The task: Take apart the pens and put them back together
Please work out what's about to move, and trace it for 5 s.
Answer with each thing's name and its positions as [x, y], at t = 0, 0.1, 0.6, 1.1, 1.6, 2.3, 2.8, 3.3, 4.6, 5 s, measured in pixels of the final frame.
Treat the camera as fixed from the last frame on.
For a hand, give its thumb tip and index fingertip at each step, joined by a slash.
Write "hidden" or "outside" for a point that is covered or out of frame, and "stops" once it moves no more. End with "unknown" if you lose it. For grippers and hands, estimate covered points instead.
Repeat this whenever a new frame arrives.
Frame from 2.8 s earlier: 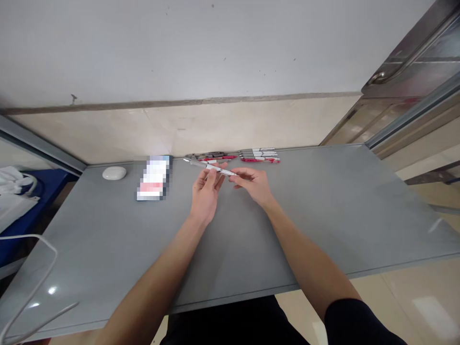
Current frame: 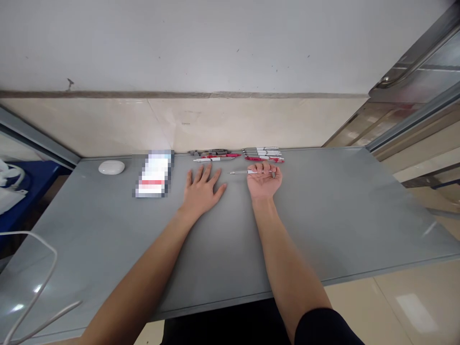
white pen with grey grip: [252, 172] [253, 172] [253, 172] [253, 172] [253, 173] [252, 173] [252, 172] [252, 173] [235, 175] [230, 178]
right hand: [276, 167]/[272, 173] [277, 166]/[273, 172] [278, 166]/[273, 172] [276, 165]/[272, 172] [280, 166]/[273, 172] [276, 166]/[273, 173] [278, 166]/[273, 172] [275, 165]/[272, 173] [250, 161]/[245, 160] [235, 182]/[224, 180]

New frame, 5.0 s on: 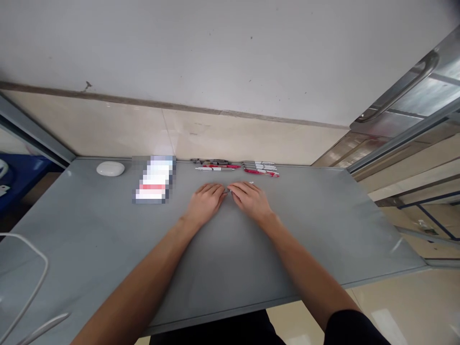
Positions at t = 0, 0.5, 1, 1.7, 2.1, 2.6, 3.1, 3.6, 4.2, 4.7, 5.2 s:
white pen with grey grip: [234, 189] [245, 182] [255, 175] [258, 176] [268, 176] stops
white pen (main barrel): [214, 169] [214, 169] [214, 169] [214, 169] [214, 169] [214, 169] [214, 169] [214, 169] [220, 171] [216, 173] [227, 193]
left hand: [225, 194]/[226, 189] [222, 191]/[221, 178] [225, 194]/[221, 180] [225, 194]/[221, 180] [224, 194]/[222, 180] [224, 194]/[221, 180] [225, 194]/[222, 180] [219, 174]/[222, 169] [213, 171]/[220, 169] [210, 176]/[217, 173] [228, 194]/[229, 190]
right hand: [236, 192]/[226, 189] [252, 182]/[245, 181] [263, 176]/[257, 175] [265, 175]/[257, 174] [248, 184]/[242, 180] [233, 197]/[231, 185] [234, 196]/[231, 185] [234, 196]/[231, 186] [234, 197]/[231, 186] [235, 197]/[230, 187] [243, 178]/[237, 174]

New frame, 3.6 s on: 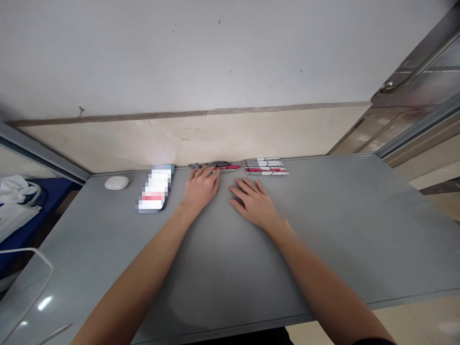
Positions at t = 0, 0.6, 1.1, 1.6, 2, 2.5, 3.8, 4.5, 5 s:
white pen (main barrel): [216, 172] [220, 173] [214, 177] [223, 198] [227, 195] stops
left hand: [216, 178]/[220, 171] [210, 175]/[219, 172] [205, 181]/[214, 177] [220, 199]/[224, 195] [230, 197]/[232, 199] [229, 197]/[231, 204] [230, 199]/[234, 206] stops
right hand: [233, 200]/[230, 188] [233, 200]/[230, 188] [233, 200]/[228, 190] [233, 181]/[228, 177] [233, 175]/[234, 171] [237, 177]/[241, 175] stops

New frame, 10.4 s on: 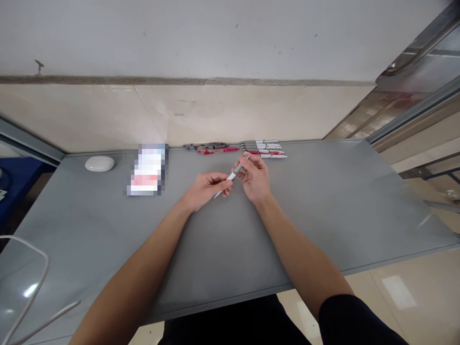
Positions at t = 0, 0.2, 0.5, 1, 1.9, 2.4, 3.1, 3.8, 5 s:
left hand: [232, 183]/[233, 183] [232, 183]/[233, 190] [231, 180]/[235, 186] [231, 182]/[233, 190] [232, 182]/[233, 191] [233, 184]/[234, 181] [234, 182]/[235, 183] [231, 182]/[231, 193] [234, 181]/[234, 181]

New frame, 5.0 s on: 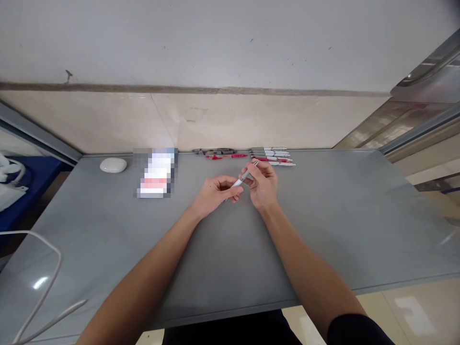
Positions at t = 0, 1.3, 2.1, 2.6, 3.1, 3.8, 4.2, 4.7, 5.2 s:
white pen (main barrel): [236, 185] [224, 189] [219, 185] [221, 186] [224, 182] [243, 197] [242, 194] [223, 193] [222, 193]
grey pen grip section: hidden [258, 149] [233, 158] [234, 160] [239, 160] stops
dark pen ink refill: hidden [228, 165] [222, 160] [225, 161] [228, 156] [253, 186] [252, 183] [258, 172] [249, 186]
left hand: [243, 189]/[242, 188] [228, 177]/[230, 174] [223, 172]/[226, 168] [225, 172]/[228, 168] [230, 168]/[230, 165] [249, 199]/[251, 194] [248, 196]/[248, 191] [225, 178]/[229, 179] [217, 180]/[221, 177]
right hand: [250, 166]/[255, 165] [263, 142]/[263, 137] [235, 159]/[228, 157] [239, 159]/[233, 158] [246, 156]/[242, 153] [261, 182]/[260, 179] [258, 177]/[259, 175] [274, 158]/[272, 157] [258, 173]/[254, 170]

